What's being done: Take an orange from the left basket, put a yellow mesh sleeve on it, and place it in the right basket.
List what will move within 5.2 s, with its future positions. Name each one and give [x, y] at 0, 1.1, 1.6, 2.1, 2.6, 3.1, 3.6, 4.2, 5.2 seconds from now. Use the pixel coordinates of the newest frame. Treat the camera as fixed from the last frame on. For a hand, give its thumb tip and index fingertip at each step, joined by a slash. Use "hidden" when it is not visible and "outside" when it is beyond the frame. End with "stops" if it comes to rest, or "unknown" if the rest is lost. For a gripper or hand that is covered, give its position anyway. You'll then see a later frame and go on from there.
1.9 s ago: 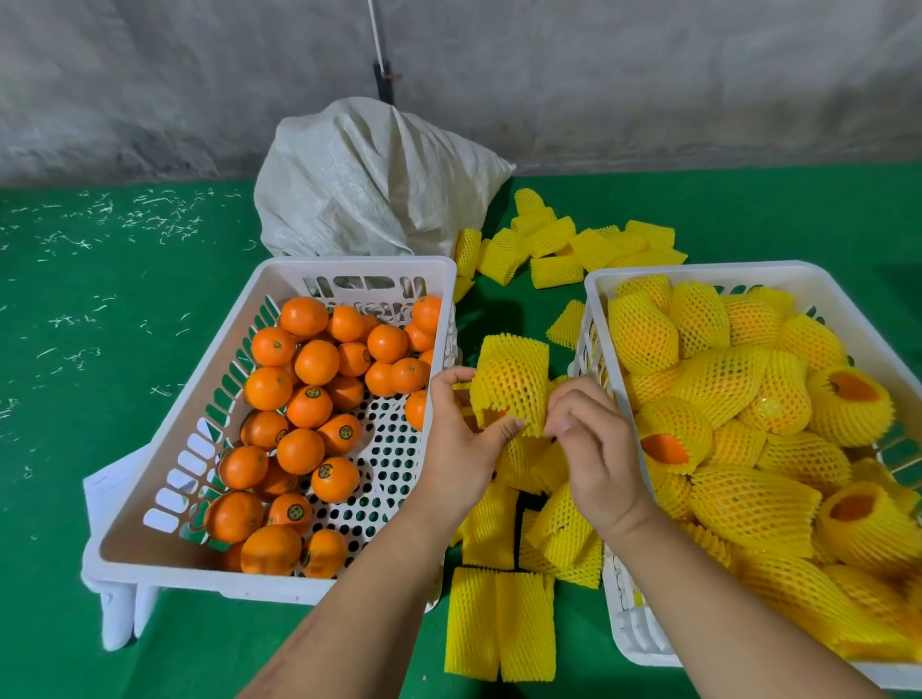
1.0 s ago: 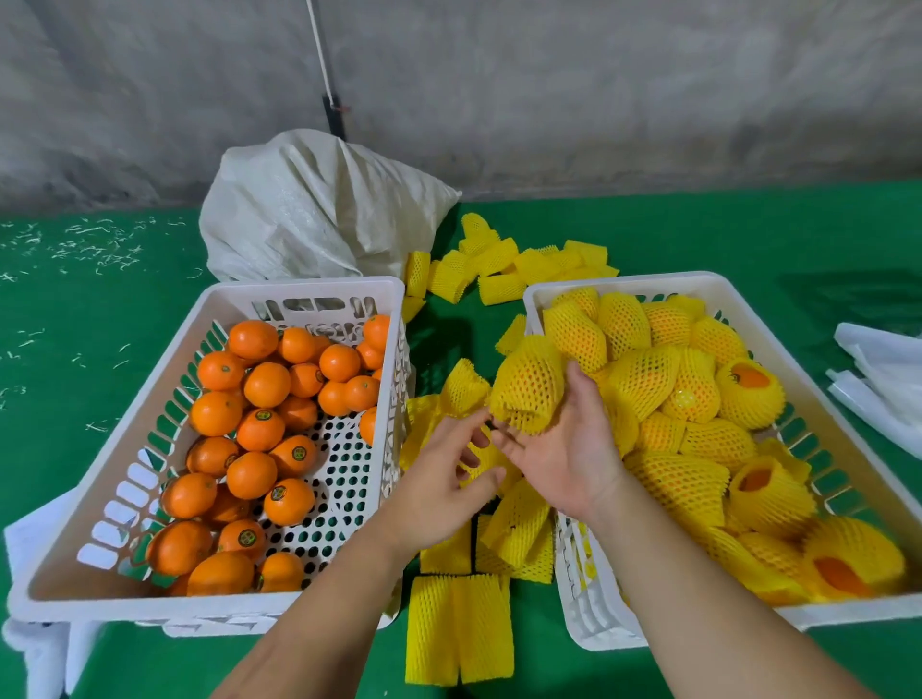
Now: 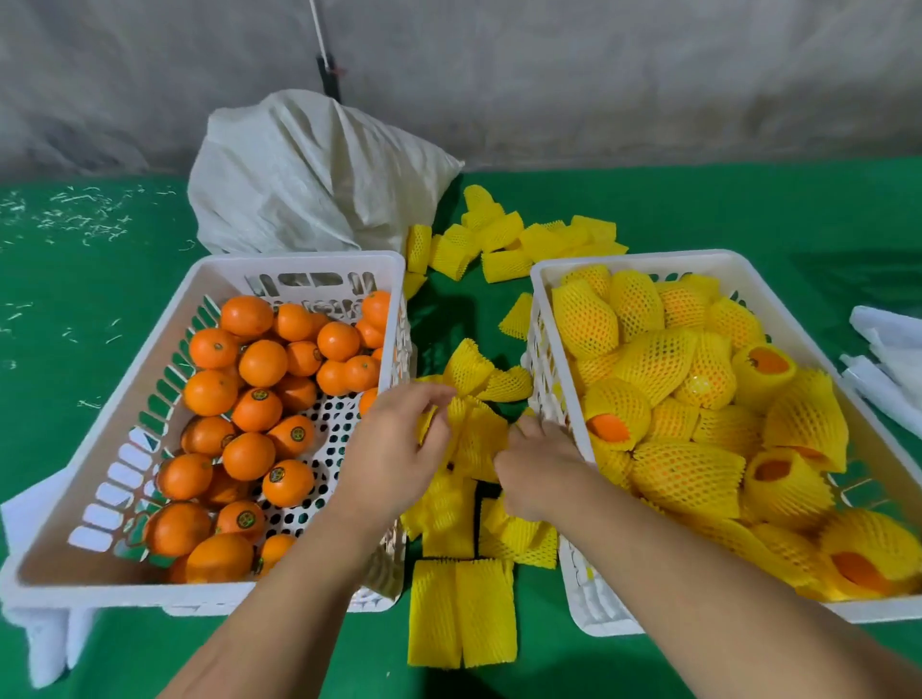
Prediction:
orange: [288, 483] [321, 444] [442, 410] [459, 431] [438, 404] [438, 396] [436, 390] [447, 390] [697, 384]
yellow mesh sleeve: [519, 527] [438, 437] [498, 403] [485, 406] [465, 356] [442, 375] [437, 382] [445, 382] [692, 380]
left hand: [443, 408]/[451, 390] [340, 452]/[309, 421] [455, 437]/[460, 379] [475, 451]/[474, 403] [464, 429]/[429, 346] [458, 416]/[423, 351] [459, 418]/[423, 362] [442, 402]/[376, 338] [495, 444]/[458, 362]
right hand: [511, 493]/[510, 458] [468, 420]/[472, 429] [510, 392]/[505, 402] [474, 399]/[480, 387] [478, 407]/[476, 385] [474, 426]/[483, 392] [467, 428]/[477, 392] [497, 385]/[488, 355] [677, 410]/[708, 341]

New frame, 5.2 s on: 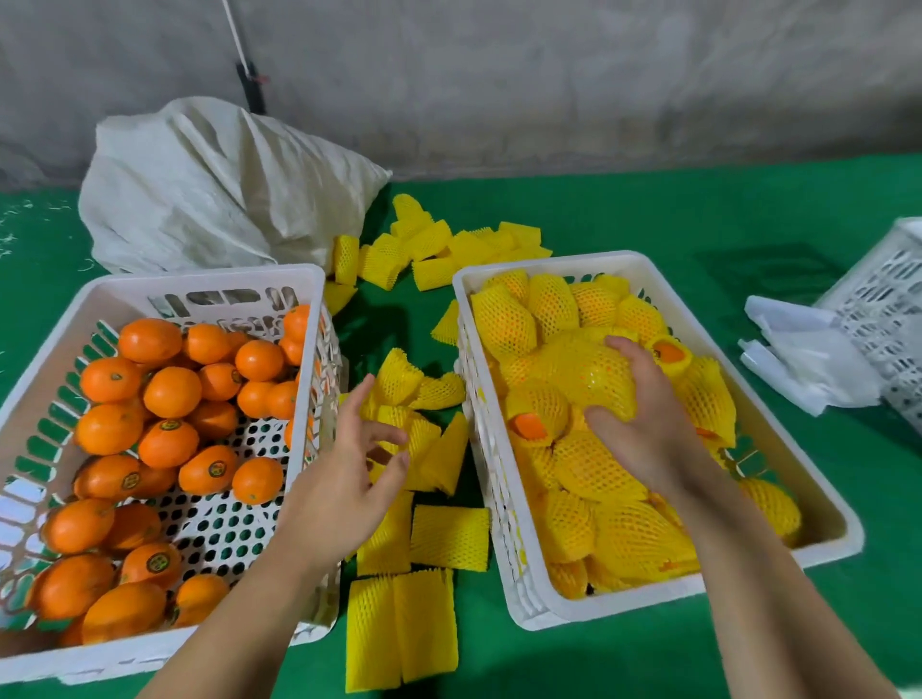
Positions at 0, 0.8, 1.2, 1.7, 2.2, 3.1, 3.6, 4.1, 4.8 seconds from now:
orange: [596, 378] [636, 416] stops
yellow mesh sleeve: [594, 375] [636, 416] stops
orange: [256, 480] [259, 482] [260, 482] [244, 417] [364, 432] [365, 433] [360, 423] [365, 422] [374, 423]
yellow mesh sleeve: [444, 454] hidden hidden [460, 434] [451, 414] [417, 425] [385, 380] [385, 382] [380, 411]
left hand: [412, 453]/[371, 374] [298, 406]/[303, 378] [270, 515]/[271, 455] [275, 429]/[248, 393] [390, 449]/[378, 398] [387, 450]/[391, 396] [397, 437]/[360, 368] [387, 436]/[359, 381] [403, 449]/[364, 384]
right hand: [584, 403]/[608, 337] [427, 468]/[438, 460] [448, 490]/[451, 465] [485, 497]/[464, 472] [478, 473]/[466, 448] [396, 413]/[388, 408] [418, 389]/[405, 380] [413, 416]/[392, 394] [424, 425]/[411, 415]

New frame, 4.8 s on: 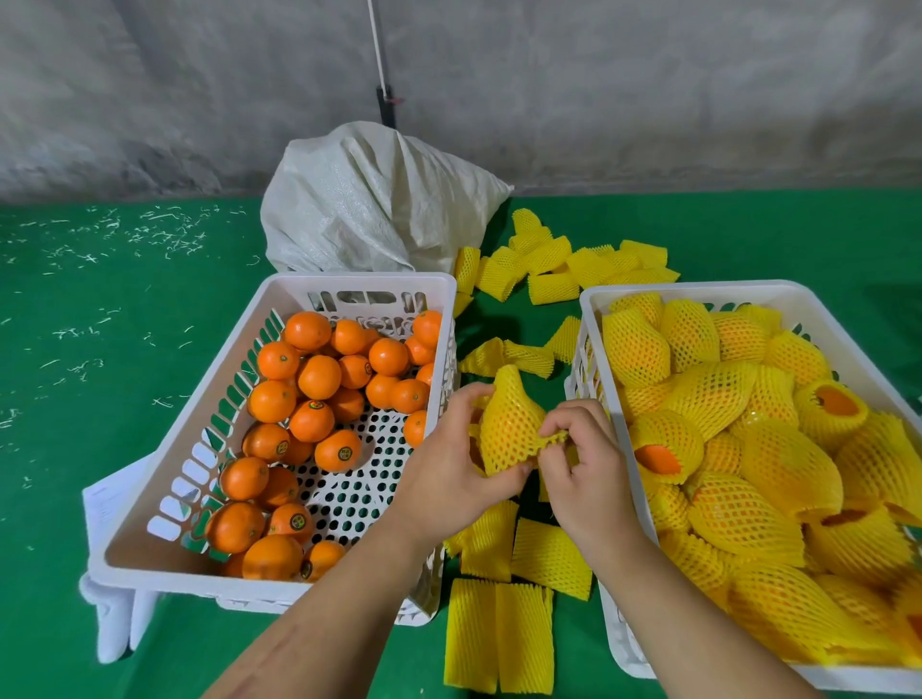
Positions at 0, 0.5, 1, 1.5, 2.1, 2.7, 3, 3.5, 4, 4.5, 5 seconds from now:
orange: [510, 432] [502, 420] [491, 406] [664, 445] [700, 520] stops
yellow mesh sleeve: [511, 421] [504, 412] [491, 404] [664, 442] [700, 520] stops
orange: [291, 523] [291, 523] [291, 523] [291, 523] [291, 523] [328, 483] [349, 460] [388, 418] [544, 525] [521, 487] [529, 483]
yellow mesh sleeve: [524, 638] [524, 638] [524, 638] [524, 638] [524, 638] [509, 632] [520, 567] [513, 499] [558, 442] [561, 459] [546, 431]
left hand: [533, 462]/[499, 393] [505, 424]/[489, 397] [496, 429]/[465, 381] [486, 434]/[464, 376] [475, 404]/[475, 387] [345, 510]/[385, 442] [348, 560]/[378, 513] [408, 415]/[402, 414] [552, 505]/[563, 477] [547, 504]/[533, 447] [540, 512]/[534, 433]
right hand: [554, 442]/[544, 430] [513, 438]/[537, 403] [511, 443]/[518, 442] [611, 464]/[701, 401] [644, 553]/[684, 465] [507, 664]/[500, 581] [517, 566]/[532, 520] [542, 496]/[526, 494] [565, 446]/[577, 434] [556, 465]/[561, 447] [560, 474]/[551, 455]

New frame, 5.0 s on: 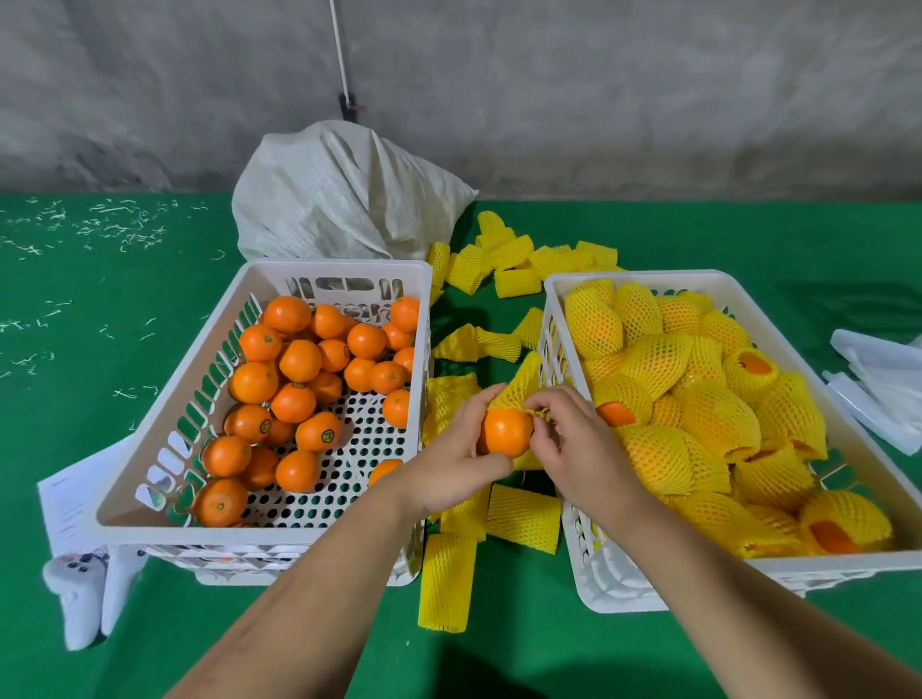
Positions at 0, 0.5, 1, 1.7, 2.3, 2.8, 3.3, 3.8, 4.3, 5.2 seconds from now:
orange: [507, 431] [501, 408] [494, 412] [494, 400] [618, 400] [727, 468] [757, 481] stops
yellow mesh sleeve: [520, 389] [513, 389] [498, 391] [493, 396] [617, 397] [727, 468] [757, 481] stops
orange: [298, 471] [298, 471] [298, 471] [298, 471] [298, 471] [298, 471] [298, 471] [340, 402] [376, 344] [515, 389]
yellow mesh sleeve: [523, 517] [523, 517] [523, 517] [523, 517] [523, 517] [523, 517] [523, 517] [506, 490] [505, 400] [510, 376]
left hand: [518, 453]/[510, 391] [525, 420]/[499, 373] [520, 430]/[482, 390] [494, 433]/[487, 378] [545, 456]/[548, 361] [432, 407]/[440, 380] [397, 398]/[371, 372] [319, 485]/[320, 443] [383, 354]/[372, 353] [493, 379]/[504, 380]
right hand: [534, 423]/[526, 407] [518, 440]/[525, 391] [524, 433]/[523, 409] [510, 450]/[522, 421] [584, 410]/[617, 366] [715, 469]/[753, 435] [518, 563]/[531, 531] [507, 535]/[523, 502] [527, 425]/[506, 373] [520, 399]/[525, 371]

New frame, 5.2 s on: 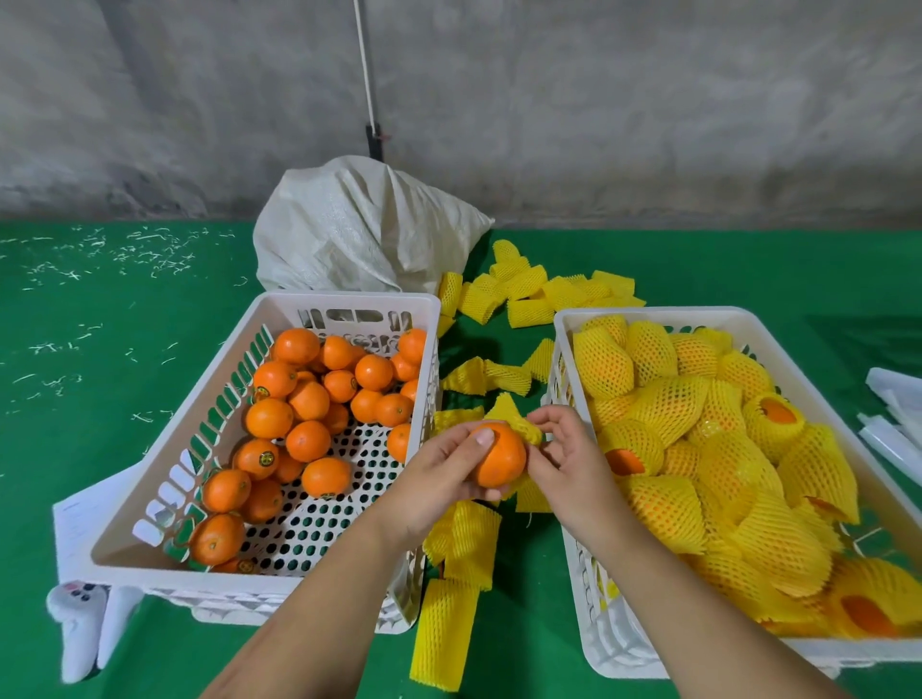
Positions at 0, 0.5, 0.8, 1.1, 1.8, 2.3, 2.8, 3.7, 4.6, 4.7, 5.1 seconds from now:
orange: [498, 455] [510, 489] [498, 467] [488, 450] [488, 437] [487, 438] [514, 438] [577, 428] [694, 445] stops
yellow mesh sleeve: [511, 419] [519, 426] [513, 421] [511, 422] [499, 418] [503, 417] [518, 424] [575, 425] [693, 444] stops
left hand: [490, 426]/[504, 424] [517, 463]/[530, 441] [505, 445]/[508, 428] [514, 448]/[483, 398] [513, 441]/[482, 409] [506, 443]/[477, 409] [518, 450]/[502, 420] [497, 465]/[484, 405] [422, 413]/[430, 405] [407, 416]/[418, 407] [368, 522]/[384, 494]
right hand: [520, 445]/[526, 416] [523, 444]/[522, 419] [525, 436]/[521, 419] [535, 438]/[530, 428] [512, 449]/[517, 412] [524, 451]/[519, 434] [547, 440]/[535, 423] [541, 448]/[612, 388] [523, 507]/[521, 477] [512, 534]/[515, 514] [559, 537]/[548, 507]

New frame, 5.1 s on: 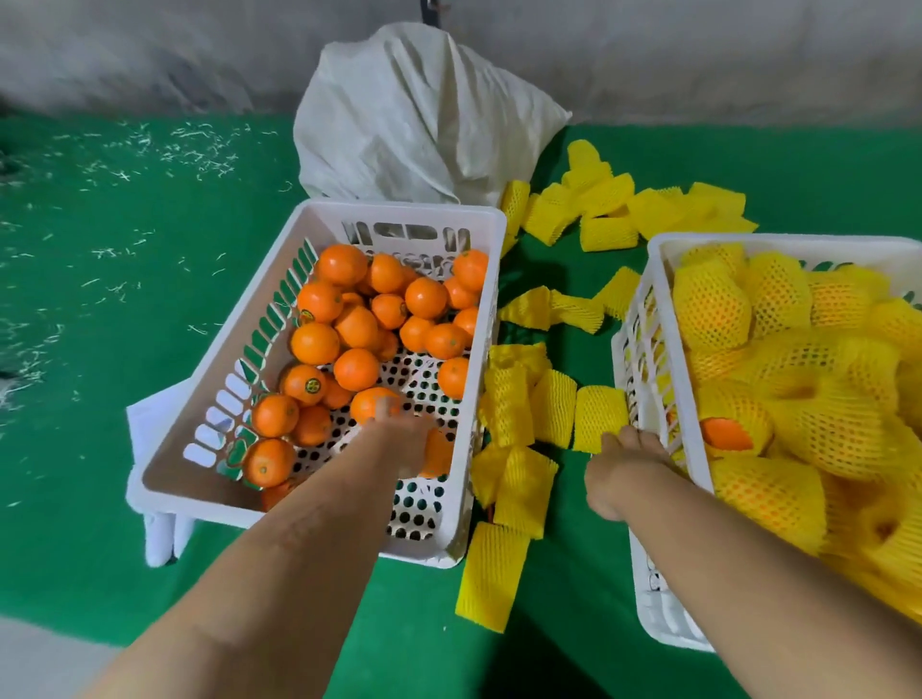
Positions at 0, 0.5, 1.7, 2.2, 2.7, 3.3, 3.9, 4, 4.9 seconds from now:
orange: [434, 451] [420, 382] [573, 424] [574, 425] [581, 408] [578, 406] [585, 416] [585, 425] [575, 398]
yellow mesh sleeve: [553, 408] [553, 408] [609, 367] [577, 370] [583, 361] [579, 370] [582, 383] [579, 390] [564, 383]
left hand: [416, 459]/[432, 430] [444, 390]/[419, 356] [599, 433]/[581, 385] [611, 447]/[560, 384] [606, 427]/[573, 359] [614, 436]/[571, 362] [598, 444]/[566, 375] [605, 455]/[562, 392] [587, 409]/[554, 371]
right hand: [622, 497]/[610, 461] [637, 502]/[606, 450] [621, 401]/[615, 384] [614, 413]/[607, 398] [634, 403]/[627, 386] [625, 401]/[617, 371] [626, 407]/[615, 383] [622, 410]/[607, 391] [610, 404]/[605, 365]

